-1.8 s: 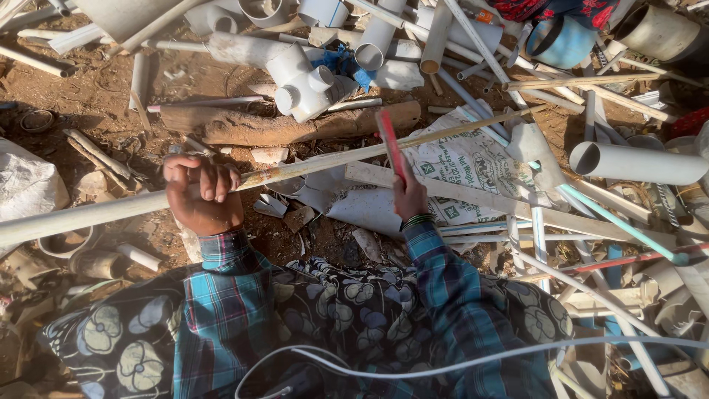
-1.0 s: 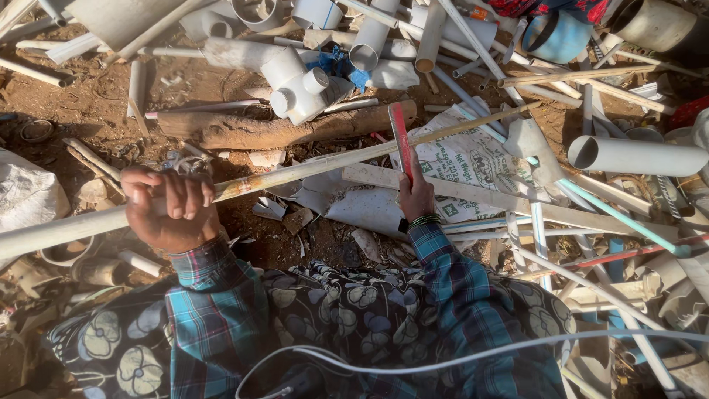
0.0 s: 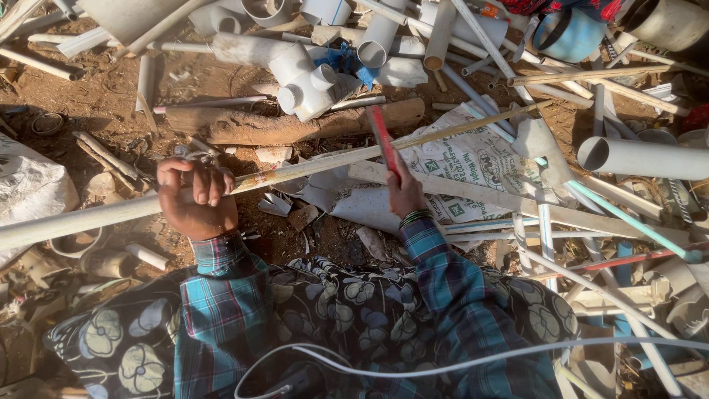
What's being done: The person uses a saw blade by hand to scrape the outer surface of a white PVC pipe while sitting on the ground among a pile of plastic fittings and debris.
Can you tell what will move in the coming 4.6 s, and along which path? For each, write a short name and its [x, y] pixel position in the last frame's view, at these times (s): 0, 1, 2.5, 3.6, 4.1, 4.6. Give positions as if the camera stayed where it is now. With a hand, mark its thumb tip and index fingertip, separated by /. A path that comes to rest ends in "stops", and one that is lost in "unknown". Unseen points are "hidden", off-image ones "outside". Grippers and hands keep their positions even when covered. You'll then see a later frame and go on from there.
long white PVC pipe: [268, 178] [273, 184] [275, 174] [269, 173] [261, 179] [253, 182]
red saw blade: [384, 142] [389, 145] [331, 157] [382, 144] [364, 148] [382, 148]
left hand: [166, 172]/[188, 172] [170, 181]/[190, 179] [193, 175]/[187, 164] [203, 167]/[211, 156] [202, 170]/[213, 156] [205, 172]/[221, 165]
right hand: [391, 173]/[397, 147] [392, 174]/[399, 149] [349, 186]/[352, 157] [386, 173]/[393, 150] [373, 175]/[379, 147] [387, 178]/[393, 154]

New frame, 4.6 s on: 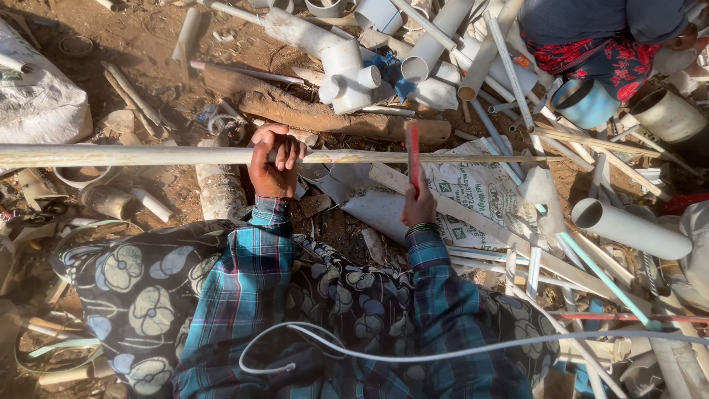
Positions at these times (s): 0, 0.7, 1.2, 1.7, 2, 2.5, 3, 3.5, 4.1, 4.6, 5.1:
long white PVC pipe: [306, 156] [310, 162] [317, 165] [315, 168] [314, 167] [335, 169] [324, 163] [321, 165] [324, 166] stops
red saw blade: [414, 158] [421, 163] [379, 166] [416, 169] [367, 173] [411, 183] [438, 182] [437, 177] [420, 172] [408, 168] [404, 166]
left hand: [265, 134]/[282, 132] [273, 137]/[287, 133] [270, 145]/[275, 136] [270, 150]/[276, 142] [267, 144]/[274, 140] [288, 148]/[294, 141] [272, 143]/[275, 140] [266, 144]/[271, 140] [278, 146]/[283, 139] [282, 151]/[288, 145] [283, 151]/[288, 143]
right hand: [412, 188]/[423, 167] [417, 188]/[429, 167] [384, 193]/[395, 170] [407, 190]/[417, 170] [371, 200]/[382, 176] [410, 209]/[423, 185] [434, 199]/[448, 179] [431, 198]/[443, 182] [415, 197]/[427, 179] [406, 190]/[417, 171] [402, 191]/[414, 172]

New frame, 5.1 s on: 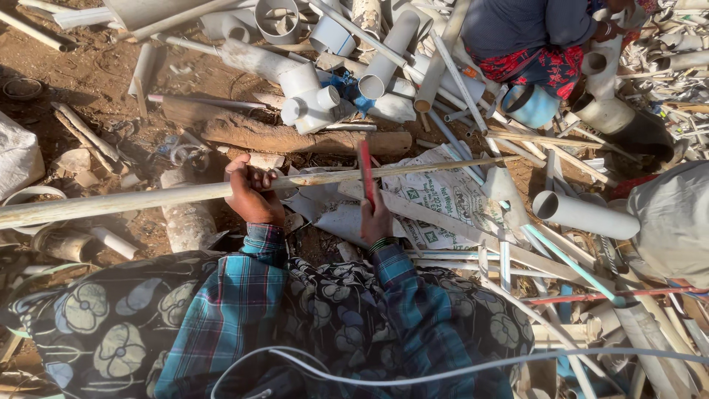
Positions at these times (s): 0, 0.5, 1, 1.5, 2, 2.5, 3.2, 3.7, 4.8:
red saw blade: [367, 175] [367, 179] [355, 185] [356, 182] [331, 187] [326, 189] [407, 173] [329, 185] [361, 171]
right hand: [366, 201]/[377, 181] [367, 203]/[376, 184] [361, 215]/[367, 193] [363, 215]/[369, 192] [353, 214]/[359, 188] [345, 223]/[348, 194] [400, 192]/[411, 173] [350, 214]/[352, 190] [364, 197]/[374, 171]

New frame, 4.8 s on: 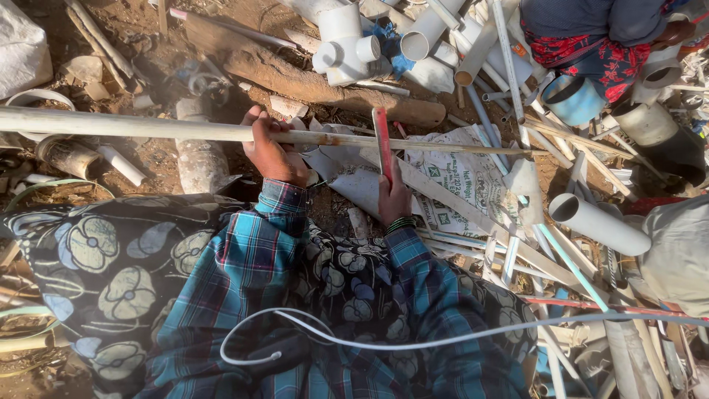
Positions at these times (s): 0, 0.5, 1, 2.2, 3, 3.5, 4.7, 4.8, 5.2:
red saw blade: [383, 145] [415, 156] [424, 165] [346, 156] [411, 161] [387, 154] [411, 157] [422, 168] [421, 166]
left hand: [263, 121]/[255, 110] [265, 120]/[262, 112] [260, 120]/[257, 114] [265, 122]/[263, 115] [268, 123]/[266, 117] [272, 126]/[271, 119] [260, 126]/[258, 119] stops
right hand: [382, 174]/[396, 149] [410, 177]/[422, 160] [416, 179]/[427, 167] [360, 188]/[372, 162] [402, 182]/[415, 169] [383, 184]/[397, 163] [404, 179]/[419, 164] [409, 180]/[421, 169] [411, 183]/[424, 173]

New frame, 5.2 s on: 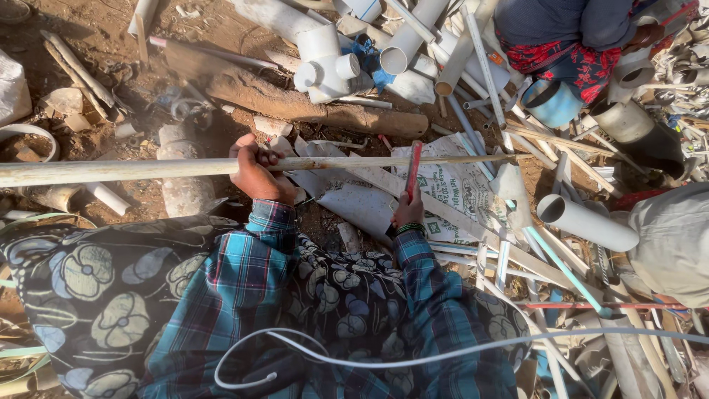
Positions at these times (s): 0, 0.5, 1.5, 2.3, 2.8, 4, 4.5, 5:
long white PVC pipe: [295, 164] [293, 162] [300, 154] [294, 153] [294, 153] [301, 157] [303, 152] [268, 147]
red saw blade: [413, 172] [415, 168] [423, 160] [422, 162] [419, 158] [352, 153] [345, 149] [437, 165]
left hand: [251, 146]/[249, 138] [249, 145]/[249, 138] [262, 133]/[273, 135] [250, 127]/[259, 123] [250, 128]/[261, 124] [258, 132]/[269, 127] [258, 128]/[269, 123] [179, 112]/[175, 92]
right hand: [404, 190]/[416, 179] [406, 184]/[420, 170] [414, 180]/[427, 162] [415, 180]/[425, 168] [412, 177]/[424, 161] [364, 194]/[373, 167] [365, 187]/[375, 162] [425, 181]/[439, 170]

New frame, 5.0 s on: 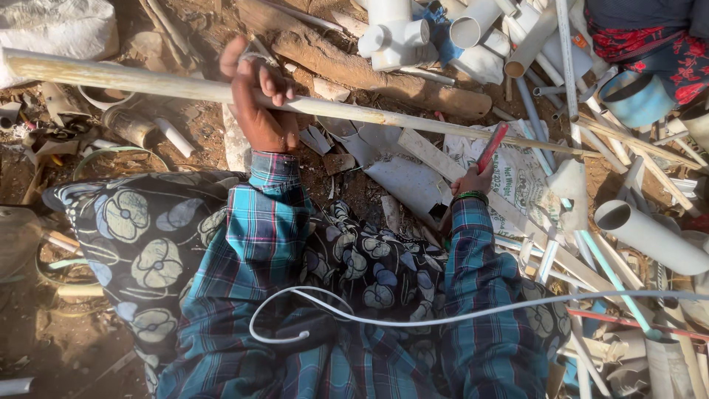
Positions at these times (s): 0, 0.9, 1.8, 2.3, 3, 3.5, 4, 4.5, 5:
red saw blade: [491, 150] [368, 127] [339, 128] [347, 120] [442, 143] [448, 144] [448, 151] [429, 141] [409, 134]
left hand: [243, 63]/[241, 41] [238, 77]/[242, 71] [237, 71]/[246, 69] [237, 69]/[247, 70] [248, 82]/[259, 82] [262, 80]/[255, 69] [258, 79]/[265, 79] [257, 82]/[246, 71] [259, 83]/[248, 73]
right hand: [475, 165]/[492, 156] [373, 162]/[384, 135] [356, 172]/[363, 147] [370, 161]/[372, 134] [431, 159]/[449, 138] [441, 167]/[457, 147] [437, 168]/[455, 154] [422, 167]/[439, 147] [406, 170]/[420, 144]

